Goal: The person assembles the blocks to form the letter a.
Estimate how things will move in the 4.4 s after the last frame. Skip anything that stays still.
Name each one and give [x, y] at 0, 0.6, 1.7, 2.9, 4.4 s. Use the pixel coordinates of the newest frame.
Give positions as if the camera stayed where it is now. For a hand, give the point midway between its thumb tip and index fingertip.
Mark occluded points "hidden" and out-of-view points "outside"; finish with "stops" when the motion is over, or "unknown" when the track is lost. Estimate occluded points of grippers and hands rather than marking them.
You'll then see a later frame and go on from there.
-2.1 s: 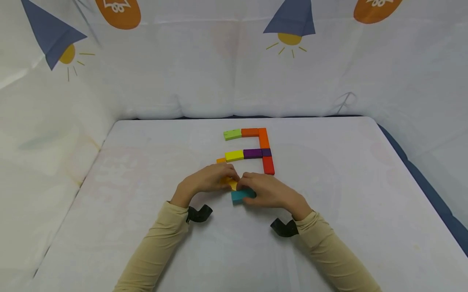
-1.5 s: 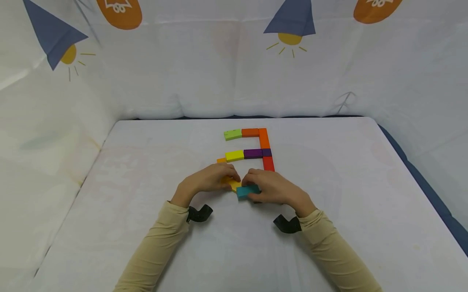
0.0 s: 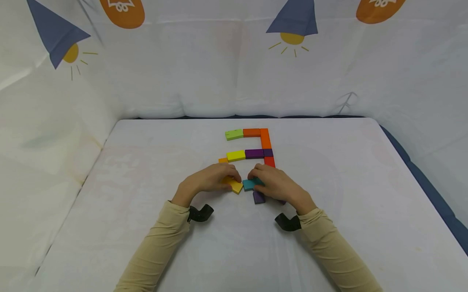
left hand: [236, 188] [236, 188] [237, 188] [223, 165] [225, 169]

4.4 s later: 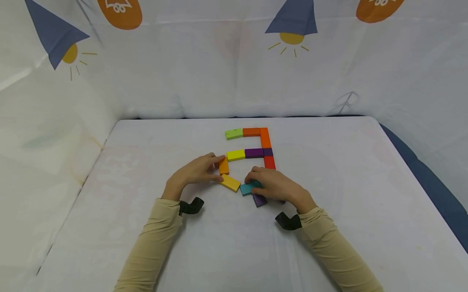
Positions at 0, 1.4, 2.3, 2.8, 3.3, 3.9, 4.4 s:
small purple square block: [260, 200] [258, 202] [259, 204] [265, 199] [267, 195] [267, 188] [265, 187]
left hand: [224, 170] [249, 189] [248, 193] stops
right hand: [249, 190] [260, 209] [262, 207] [269, 201] [271, 197] [270, 191] [269, 189]

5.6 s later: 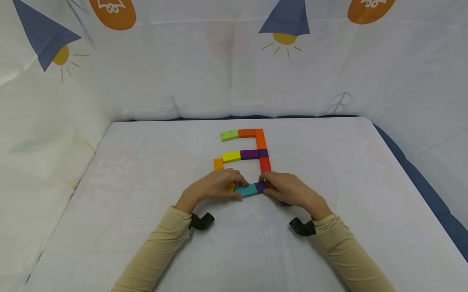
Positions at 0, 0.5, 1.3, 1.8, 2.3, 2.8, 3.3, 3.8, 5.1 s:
purple rectangular block: [285, 204] [285, 204] [285, 204] [285, 204] [285, 204] hidden hidden hidden [287, 194]
left hand: [245, 196] [246, 195] [248, 193] [249, 193] [248, 190] [227, 188] [227, 187] [229, 184] [236, 180]
right hand: [263, 190] [265, 189] [266, 186] [266, 186] [266, 186] [257, 188] [253, 191] [253, 191] [282, 199]

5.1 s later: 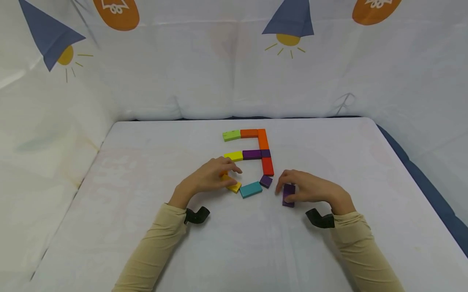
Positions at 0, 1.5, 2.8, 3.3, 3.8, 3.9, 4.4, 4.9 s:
left hand: [238, 180] [238, 190] [229, 169] [223, 172] [223, 170] [222, 169] [223, 167] [244, 180]
right hand: [284, 200] [256, 191] [253, 193] [252, 193] [252, 193] [252, 193] [261, 185] [278, 187]

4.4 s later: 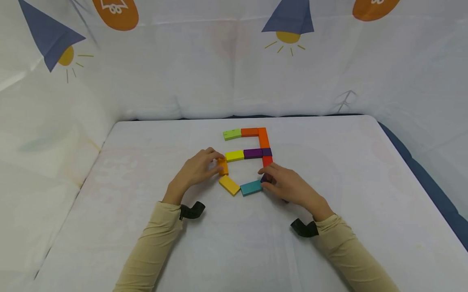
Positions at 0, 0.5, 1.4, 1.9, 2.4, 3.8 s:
purple rectangular block: [294, 188] [294, 188] [289, 190] [288, 190] [285, 188] [283, 188]
left hand: [224, 166] [246, 179] [251, 191] [252, 191] [251, 192] [264, 186]
right hand: [262, 184] [280, 185] [287, 195] [285, 192] [282, 190] [279, 189]

